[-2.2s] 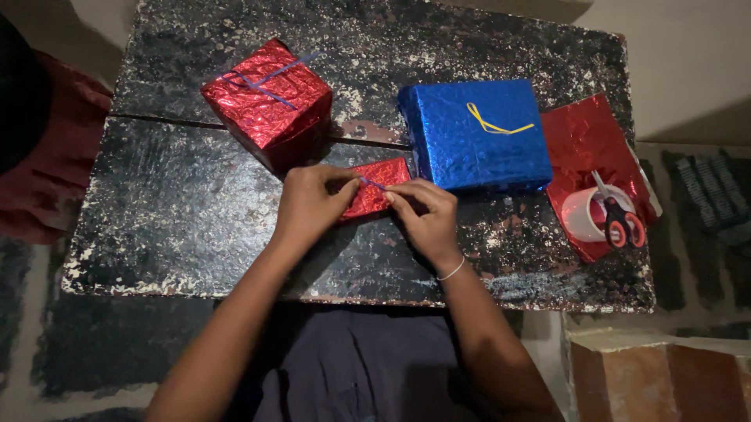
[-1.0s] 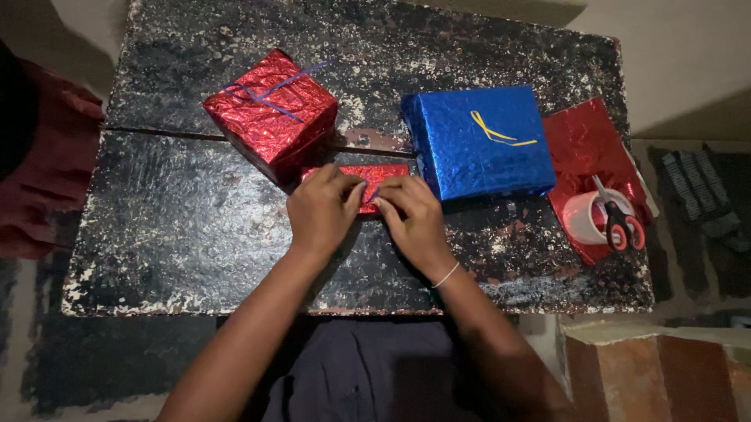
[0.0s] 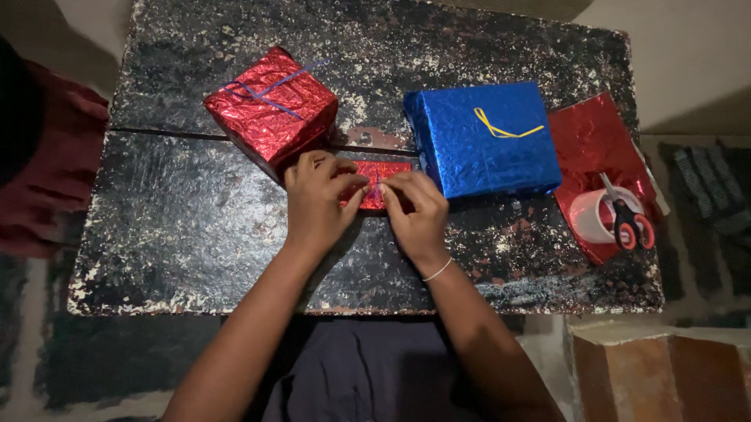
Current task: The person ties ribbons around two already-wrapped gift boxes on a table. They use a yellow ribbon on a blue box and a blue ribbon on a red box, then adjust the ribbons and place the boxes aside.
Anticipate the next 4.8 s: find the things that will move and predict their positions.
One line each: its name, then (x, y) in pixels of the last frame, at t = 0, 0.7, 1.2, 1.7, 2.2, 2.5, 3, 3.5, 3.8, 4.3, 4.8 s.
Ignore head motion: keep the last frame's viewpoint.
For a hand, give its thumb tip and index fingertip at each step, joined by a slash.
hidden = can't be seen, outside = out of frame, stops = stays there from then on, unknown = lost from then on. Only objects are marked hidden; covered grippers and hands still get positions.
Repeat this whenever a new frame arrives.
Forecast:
left hand: (364, 192)/(360, 183) (366, 198)/(361, 193) (355, 190)/(343, 186) (363, 189)/(356, 181) (358, 193)/(362, 181) (357, 191)/(360, 179) stops
right hand: (383, 187)/(386, 180) (379, 189)/(381, 185) (376, 192)/(378, 185) (376, 192)/(378, 187) (374, 192)/(378, 187) (375, 191)/(378, 186) (375, 194)/(376, 186) (378, 196)/(375, 188) (367, 199)/(370, 193) (378, 200)/(370, 188) (374, 205)/(367, 188)

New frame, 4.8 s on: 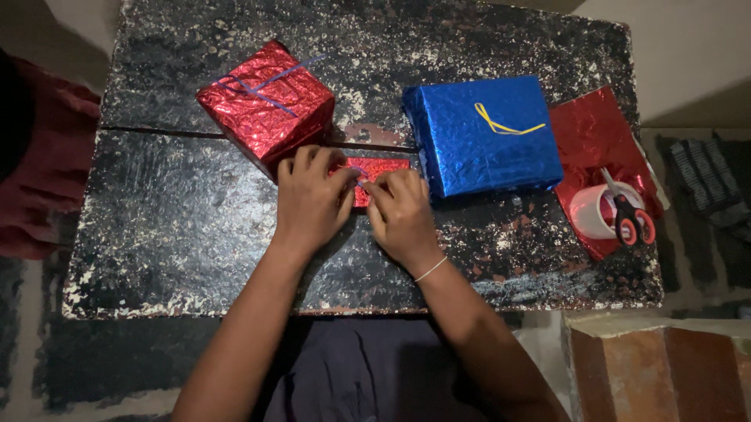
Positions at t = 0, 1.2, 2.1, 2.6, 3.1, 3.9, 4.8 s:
left hand: (352, 189)/(353, 172) (351, 190)/(349, 173) (351, 189)/(353, 170) (355, 187)/(355, 162) (348, 186)/(339, 149) stops
right hand: (371, 202)/(364, 185) (366, 201)/(365, 193) (373, 202)/(367, 189) (373, 201)/(367, 188) (378, 220)/(377, 197) (610, 242)/(612, 236) (518, 191)/(522, 185)

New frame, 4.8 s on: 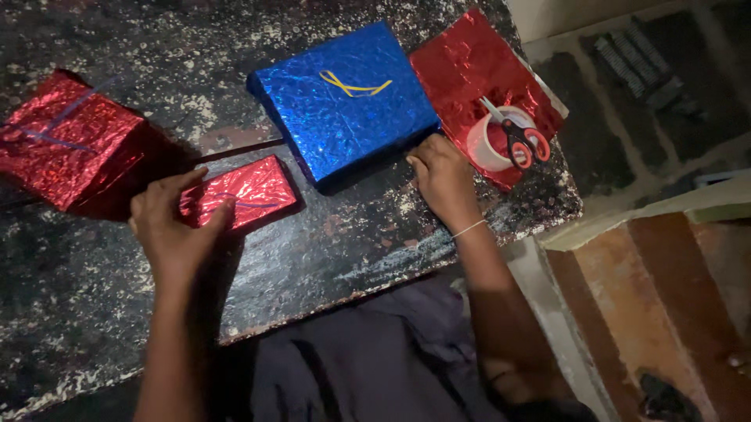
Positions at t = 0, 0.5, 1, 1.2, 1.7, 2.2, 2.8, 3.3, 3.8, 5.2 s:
red and black scissors: (518, 136) (518, 136) (518, 136) (518, 136) (518, 136) (515, 141) (514, 137) (534, 123) (494, 135) hidden
left hand: (231, 205)/(203, 174) (230, 207)/(202, 180) (227, 209)/(200, 181) (229, 209)/(205, 188) (227, 217)/(202, 192) (226, 218)/(201, 193) (228, 213)/(204, 193) stops
right hand: (411, 160)/(413, 154) (352, 191)/(346, 194) (312, 222)/(299, 221) (381, 195)/(371, 184) (506, 177)/(511, 167) (535, 154)/(535, 140) (521, 163)/(534, 145) (557, 134)/(551, 110) (519, 127)/(525, 128) (489, 126)/(500, 128)

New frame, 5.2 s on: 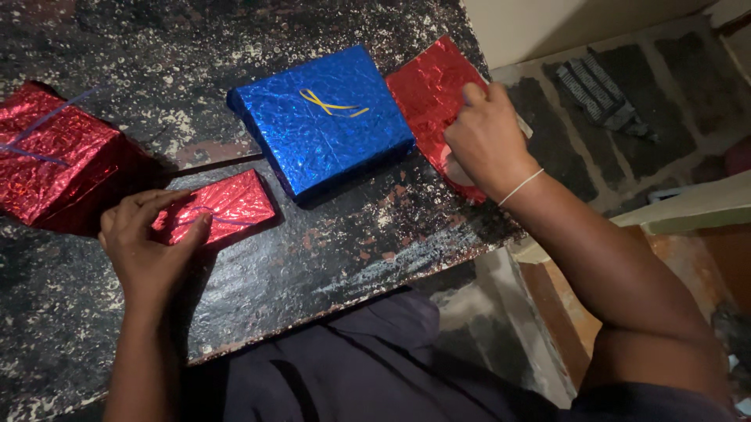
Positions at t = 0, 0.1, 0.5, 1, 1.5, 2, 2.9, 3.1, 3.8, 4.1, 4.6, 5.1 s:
small flat red gift box: (216, 211) (216, 210) (215, 211) (216, 209) (213, 209) (214, 211) (215, 211) (216, 217) (203, 223) stops
thin blue ribbon: (211, 217) (211, 216) (212, 217) (213, 216) (211, 217) (209, 217) (211, 217) (209, 222) (201, 225) (202, 227) (195, 228) (206, 227)
red and black scissors: hidden hidden hidden (435, 198) (418, 222) stops
left hand: (207, 220)/(185, 203) (206, 221)/(184, 204) (206, 221)/(184, 204) (206, 218)/(186, 201) (203, 218)/(181, 202) (205, 219)/(184, 205) (206, 220)/(185, 205) (210, 223)/(187, 205) (193, 227)/(172, 207) (196, 227)/(175, 205) (200, 227)/(176, 200) (201, 227)/(173, 225)
right hand: (460, 140)/(470, 141) (460, 137)/(470, 142) (465, 141)/(475, 145) (447, 209)/(451, 192) (447, 194)/(441, 182) (442, 129)/(444, 128) (440, 135)/(438, 131) (396, 150)/(394, 145) (211, 205)/(208, 196) (215, 214)/(212, 206) (204, 232)/(203, 222) (212, 226)/(202, 206)

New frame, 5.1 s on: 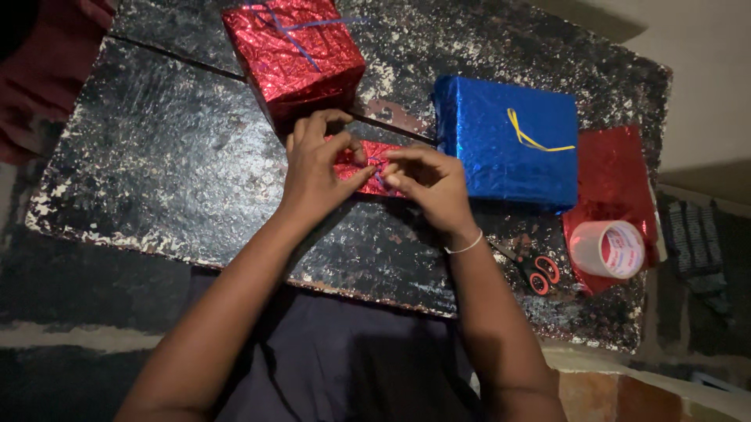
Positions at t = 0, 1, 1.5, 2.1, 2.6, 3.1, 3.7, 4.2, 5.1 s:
left hand: (369, 172)/(353, 159) (369, 172)/(351, 168) (371, 173)/(368, 161) (369, 175)/(369, 160) (367, 175)/(368, 158) (367, 174)/(360, 157) (369, 176)/(361, 154) stops
right hand: (388, 178)/(387, 156) (400, 177)/(403, 166) (390, 169)/(389, 167) (382, 174)/(382, 158) (388, 167)/(388, 160) (387, 168)/(388, 161) (387, 162)/(384, 157) (380, 165)/(379, 155) (375, 169)/(394, 144)

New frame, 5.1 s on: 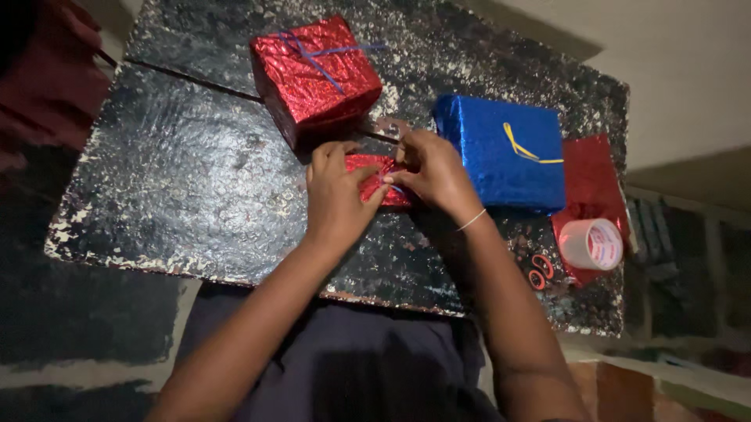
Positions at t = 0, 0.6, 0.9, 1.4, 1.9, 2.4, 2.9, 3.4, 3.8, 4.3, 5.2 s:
small flat red gift box: (377, 181) (373, 178) (376, 182) (376, 188) (393, 145) (446, 122) (442, 111) (454, 128) (448, 134) (454, 106) (423, 140)
thin blue ribbon: (386, 182) (384, 178) (383, 182) (398, 184) (418, 147) (429, 134) (442, 120) (455, 105) (454, 114) (462, 102) (429, 112)
red cube gift box with ribbon: (317, 82) (317, 82) (317, 82) (317, 82) (317, 82) (317, 82) (317, 82) (317, 82) (317, 82) (325, 72) (414, 61)
left hand: (385, 189)/(377, 164) (380, 197)/(374, 177) (381, 198)/(371, 180) (311, 167)/(290, 148) (287, 160)/(260, 143) (432, 145)/(419, 70) (434, 131)/(434, 64) (420, 132)/(424, 129) (425, 142)/(431, 134) (322, 75)/(258, 64) (439, 150)/(431, 120)
right hand: (386, 181)/(403, 158) (382, 173)/(398, 159) (384, 175)/(394, 162) (395, 223)/(393, 140) (406, 185)/(426, 113) (461, 173)/(425, 117) (411, 142)/(430, 104) (484, 138)/(539, 62) (469, 121)/(492, 74) (478, 123)/(525, 79) (453, 111)/(433, 95)

